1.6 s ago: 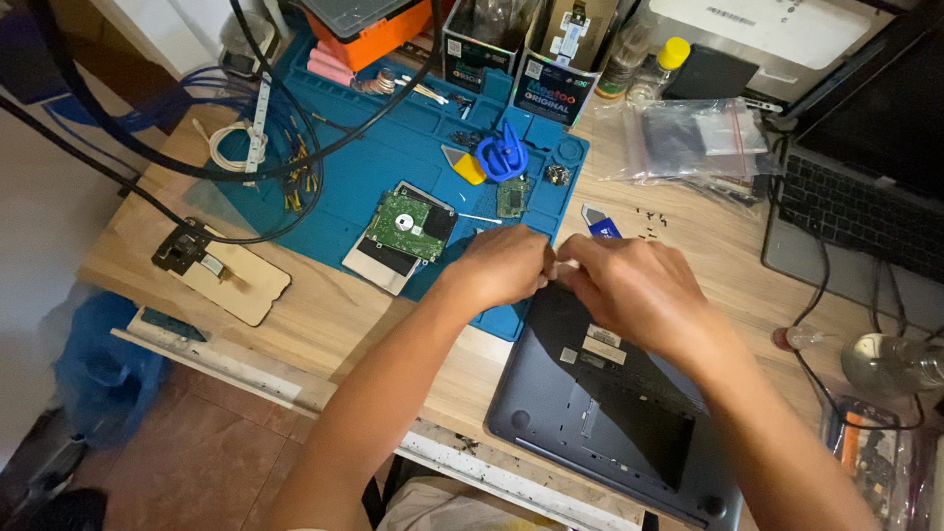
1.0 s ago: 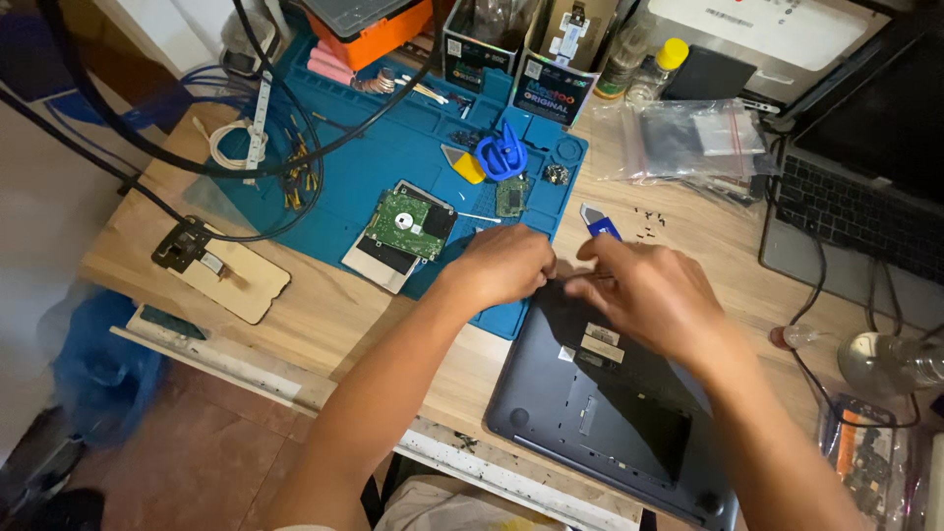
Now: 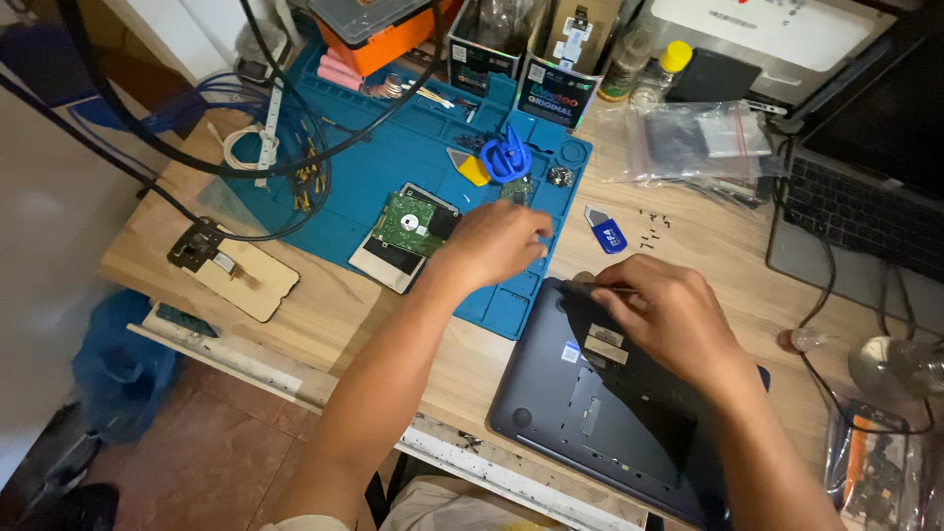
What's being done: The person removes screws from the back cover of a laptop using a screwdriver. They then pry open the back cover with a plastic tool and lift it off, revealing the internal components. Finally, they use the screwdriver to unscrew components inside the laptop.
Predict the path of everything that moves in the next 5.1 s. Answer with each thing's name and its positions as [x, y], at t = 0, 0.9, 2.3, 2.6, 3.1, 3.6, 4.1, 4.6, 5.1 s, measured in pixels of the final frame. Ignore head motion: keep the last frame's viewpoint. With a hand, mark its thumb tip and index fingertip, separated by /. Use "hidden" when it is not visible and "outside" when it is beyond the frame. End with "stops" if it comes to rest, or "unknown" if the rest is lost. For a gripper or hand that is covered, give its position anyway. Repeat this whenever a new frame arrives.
dark blue laptop back cover: [622, 398] [622, 398] [622, 398] [622, 398] [622, 398] [638, 412] [640, 406] stops
dark blue laptop body: [622, 407] [622, 407] [622, 407] [622, 407] [622, 407] [638, 418] stops
silver screwdriver with red cap: [617, 289] [607, 284] [804, 476] [832, 445] [824, 433] [819, 439] [814, 445] stops
blue-handled flat pry tool: [606, 232] [606, 232] [606, 232] [606, 232] [606, 232] [606, 232] [606, 232] [604, 226] [751, 450]
left hand: [540, 250]/[548, 236] [539, 251]/[549, 238] [641, 233]/[630, 238] [654, 235]/[655, 221] [580, 335]/[574, 291] [592, 394]/[569, 320] [583, 401]/[562, 338] [584, 399]/[557, 332] [593, 428]/[569, 353]
right hand: [602, 297]/[597, 283] [604, 293]/[598, 283] [796, 471]/[798, 464] [830, 461]/[835, 458] [808, 450]/[818, 449] [726, 441]/[800, 409] [678, 361]/[690, 334] [606, 227]/[611, 233] [768, 445]/[778, 419]

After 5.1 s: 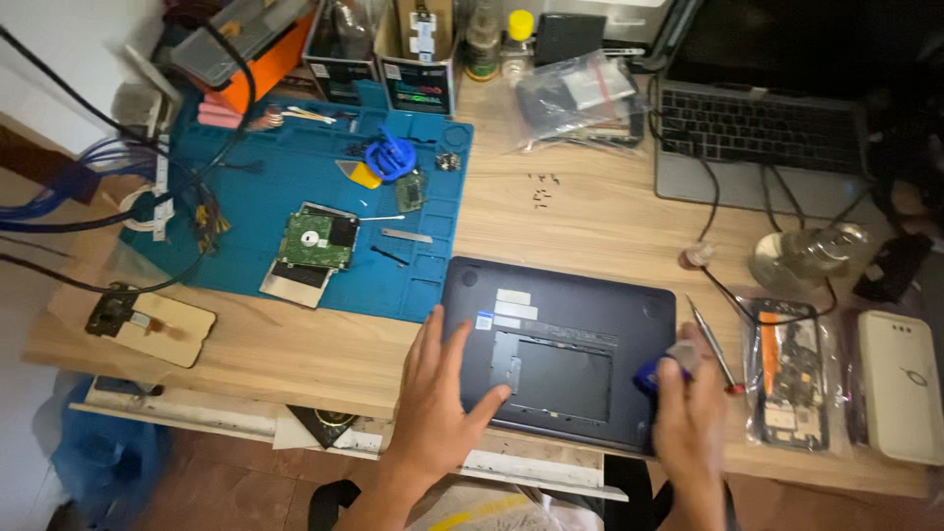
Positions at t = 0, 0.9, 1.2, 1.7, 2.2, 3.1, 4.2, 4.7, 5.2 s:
dark blue laptop back cover: [555, 354] [597, 321] [609, 330] [568, 349] [560, 347] [544, 350] [554, 349] [549, 353] [543, 354]
dark blue laptop body: [555, 361] [594, 338] [604, 343] [566, 338] [557, 337] [541, 338] [551, 340] [545, 342] [539, 342]
blue-handled flat pry tool: [661, 369] [761, 384] [764, 384] [595, 341] [581, 320] [564, 326] [603, 319] [612, 307] [567, 327]
left hand: [504, 386]/[471, 322] [482, 309]/[433, 263] [463, 289]/[446, 280] [462, 298]/[443, 304] [463, 301]/[443, 302] [460, 307]/[440, 307] [463, 309]/[440, 314] stops
right hand: [668, 359]/[681, 334] [763, 375]/[748, 364] [764, 400]/[755, 371] [613, 344]/[604, 345] [584, 323]/[582, 337] [563, 328]/[564, 343] [581, 326]/[581, 326] [572, 320]/[584, 327] [567, 334]/[567, 342]

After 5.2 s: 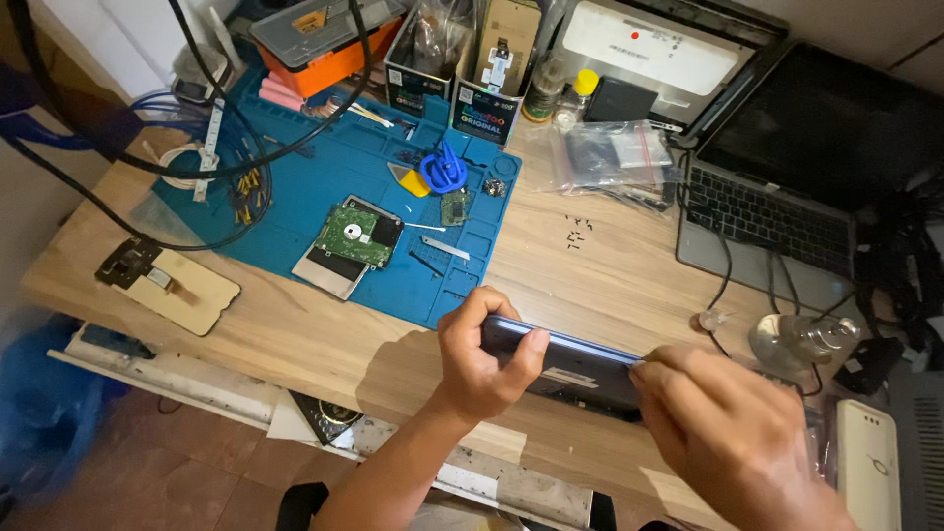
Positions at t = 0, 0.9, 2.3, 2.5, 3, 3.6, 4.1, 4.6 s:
dark blue laptop back cover: [612, 383] [607, 380] [650, 377] [573, 379] [622, 394] [654, 394] [674, 401] [680, 408]
dark blue laptop body: [612, 372] [607, 368] [649, 368] [572, 365] [623, 399] [654, 384] [676, 393] [681, 398]
blue-handled flat pry tool: [639, 363] [635, 355] hidden hidden [616, 325] [828, 379] [859, 435] hidden
left hand: [539, 334]/[509, 334] [537, 329]/[511, 323] [535, 333]/[517, 331] [534, 335]/[517, 333] [572, 374]/[530, 335] [600, 379]/[544, 340] [666, 410]/[599, 360] [670, 406]/[649, 381]
right hand: [645, 369]/[642, 376] [643, 353]/[644, 373] [567, 363]/[568, 359] [580, 351]/[584, 361] [575, 343]/[594, 353] [782, 353]/[797, 352] [851, 414]/[848, 424] [755, 431]/[763, 425]

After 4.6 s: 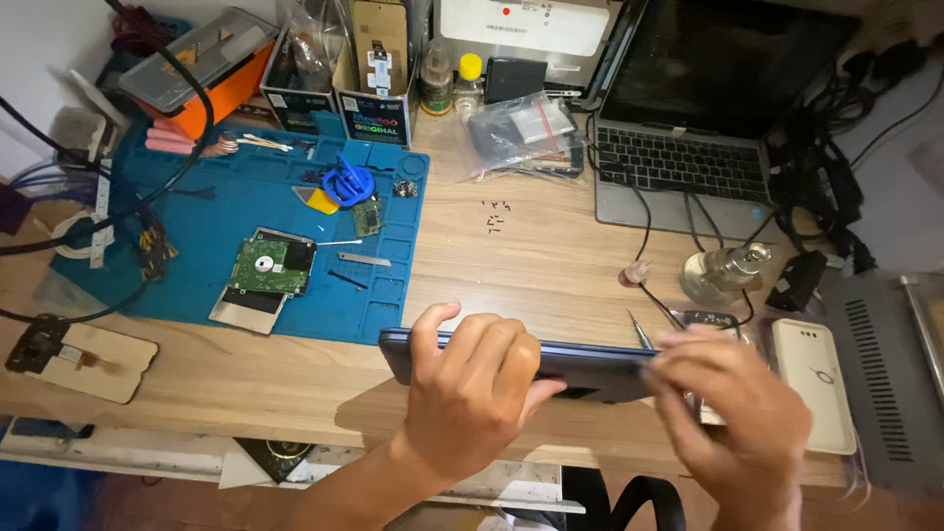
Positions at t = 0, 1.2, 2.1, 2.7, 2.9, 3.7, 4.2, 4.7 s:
blue-handled flat pry tool: hidden hidden [659, 357] hidden hidden [761, 354] [774, 377] [729, 406]
right hand: [644, 377]/[648, 370] [632, 363]/[621, 359] [626, 357]/[633, 360] [720, 380]/[719, 373] [728, 380]/[725, 374] [716, 373]/[718, 384] [729, 375]/[729, 378] [713, 393]/[716, 381]

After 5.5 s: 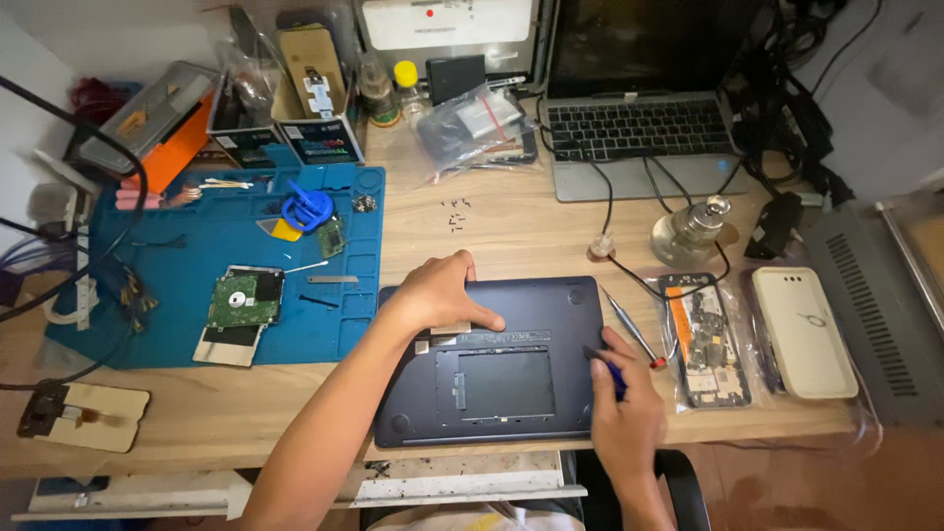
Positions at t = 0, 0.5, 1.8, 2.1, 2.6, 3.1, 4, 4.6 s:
blue-handled flat pry tool: [608, 370] [596, 362] [535, 246] stops
left hand: [500, 328]/[470, 286] [505, 321]/[473, 284] [460, 295]/[421, 291] [462, 293]/[423, 289] [463, 290]/[425, 289] [462, 293]/[427, 287] [449, 287]/[419, 298] [393, 239]/[436, 258]
right hand: [600, 365]/[598, 352] [590, 362]/[589, 350] [467, 279]/[494, 279] [466, 277]/[492, 278] [461, 270]/[485, 286] [455, 276]/[494, 291] [465, 267]/[504, 292] [488, 264]/[495, 278]

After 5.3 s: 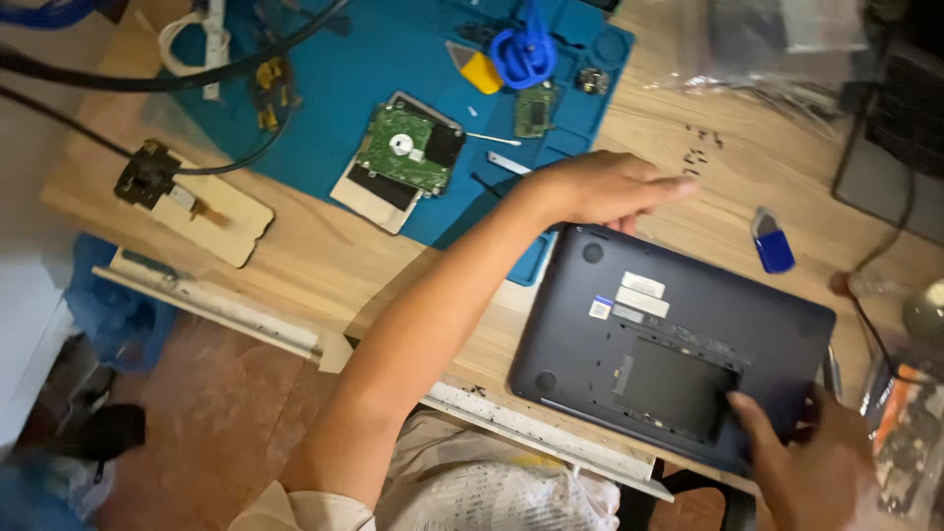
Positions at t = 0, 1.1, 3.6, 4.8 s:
dark blue laptop back cover: [671, 350] [700, 367] [744, 309] [433, 128]
left hand: [696, 186]/[641, 219] [643, 261]/[638, 242] [629, 217]/[631, 171] [341, 59]/[322, 40]
right hand: [735, 395]/[797, 398] [816, 439]/[859, 390] [842, 395]/[887, 354] [566, 215]/[580, 165]

